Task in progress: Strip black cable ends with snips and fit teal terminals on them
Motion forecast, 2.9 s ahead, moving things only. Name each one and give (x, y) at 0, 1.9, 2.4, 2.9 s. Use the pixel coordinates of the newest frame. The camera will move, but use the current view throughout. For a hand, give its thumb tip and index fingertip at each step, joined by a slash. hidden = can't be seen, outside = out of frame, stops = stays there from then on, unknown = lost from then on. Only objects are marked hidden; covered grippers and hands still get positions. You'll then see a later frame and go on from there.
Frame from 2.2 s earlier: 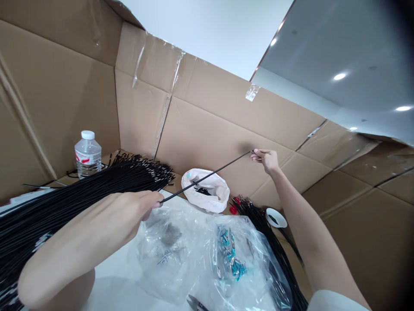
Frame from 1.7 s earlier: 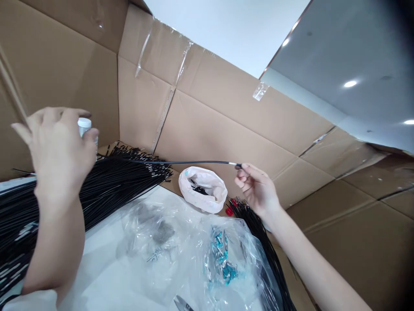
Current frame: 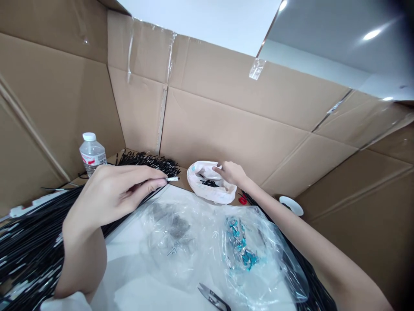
black cable with stripped ends: (91, 184) (143, 212) (148, 211) (162, 208)
right hand: (213, 168)/(216, 170) (206, 234)/(205, 240) (209, 230)/(206, 236) (200, 216)/(202, 233)

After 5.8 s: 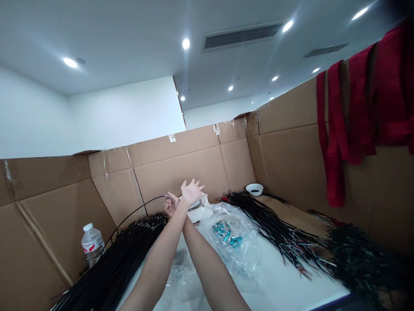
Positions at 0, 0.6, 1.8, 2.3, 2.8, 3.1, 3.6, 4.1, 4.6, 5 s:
black cable with stripped ends: hidden (130, 209) (129, 206) (128, 205) (133, 203) (135, 201) stops

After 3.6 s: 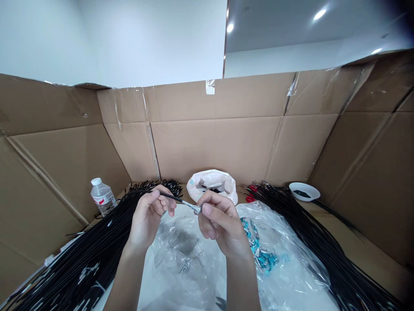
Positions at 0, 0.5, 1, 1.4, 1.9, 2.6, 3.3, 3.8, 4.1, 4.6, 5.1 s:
black cable with stripped ends: (135, 192) (135, 192) (138, 190) (138, 190) (136, 189) (132, 190) (128, 192) (136, 190) (125, 189) (132, 183) (127, 184)
left hand: (161, 189)/(165, 210) (161, 190)/(167, 209) (161, 189)/(167, 209) (163, 189)/(168, 209) (160, 190)/(167, 201) (159, 191)/(167, 206) (158, 193)/(166, 204) (162, 191)/(168, 201) (159, 188)/(164, 195) (160, 193)/(165, 205) (159, 196)/(165, 207)
right hand: (202, 204)/(197, 212) (199, 208)/(195, 214) (199, 208)/(195, 213) (198, 209)/(197, 215) (192, 216)/(193, 210) (178, 225)/(188, 210) (193, 206)/(194, 218) (195, 198)/(194, 211) (225, 177)/(202, 185) (249, 182)/(211, 168) (250, 191)/(209, 174)

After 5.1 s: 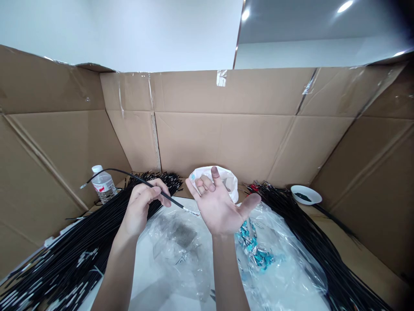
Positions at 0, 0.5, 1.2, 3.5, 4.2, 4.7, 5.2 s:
black cable with stripped ends: (129, 174) (132, 174) (142, 163) (185, 172) (202, 178) (151, 157) hidden
left hand: (162, 188)/(168, 200) (164, 190)/(170, 200) (172, 200)/(171, 216) (99, 180)/(147, 153) (160, 165)/(174, 162) (113, 144)/(127, 141) unknown
right hand: (260, 191)/(216, 170) (259, 188)/(209, 167) (252, 187)/(203, 168) (242, 177)/(210, 162) (211, 177)/(189, 167) (169, 161)/(133, 159) (175, 211)/(150, 237)

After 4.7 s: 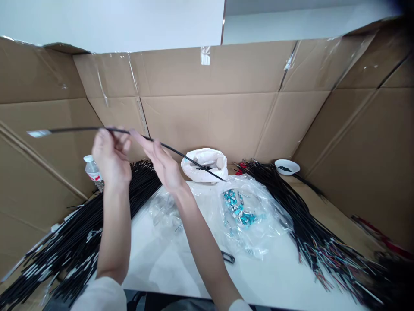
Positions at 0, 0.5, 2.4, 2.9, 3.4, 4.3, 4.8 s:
black cable with stripped ends: (139, 136) hidden (139, 207) (144, 198) (144, 190) (150, 187) (150, 187)
right hand: (155, 134)/(121, 135) (164, 175)/(145, 198) (192, 230)/(191, 230) (191, 226)/(190, 227) (171, 215)/(172, 221) (178, 223)/(181, 227) (180, 220)/(179, 224)

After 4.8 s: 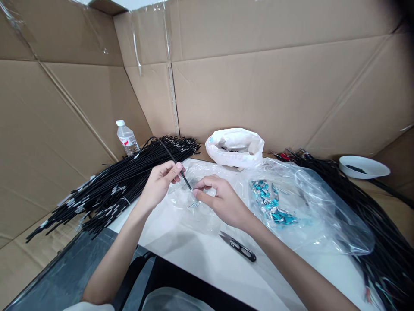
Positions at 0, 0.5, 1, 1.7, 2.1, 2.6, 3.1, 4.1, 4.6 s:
black cable with stripped ends: (166, 148) (162, 147) (174, 147) (175, 151) (176, 154) (177, 154) stops
left hand: (187, 166)/(183, 178) (190, 190)/(190, 196) (190, 191)/(188, 200) (192, 194)/(190, 201) (192, 197)/(189, 205) (197, 197)/(192, 206) (193, 197)/(190, 206) (194, 198)/(193, 202) (194, 197)/(191, 200)
right hand: (194, 191)/(193, 196) (191, 192)/(192, 196) (192, 192)/(195, 199) (188, 193)/(197, 201) (191, 197)/(198, 203) (191, 194)/(199, 199) (193, 194)/(202, 199) (199, 195)/(207, 202) (202, 190)/(209, 197)

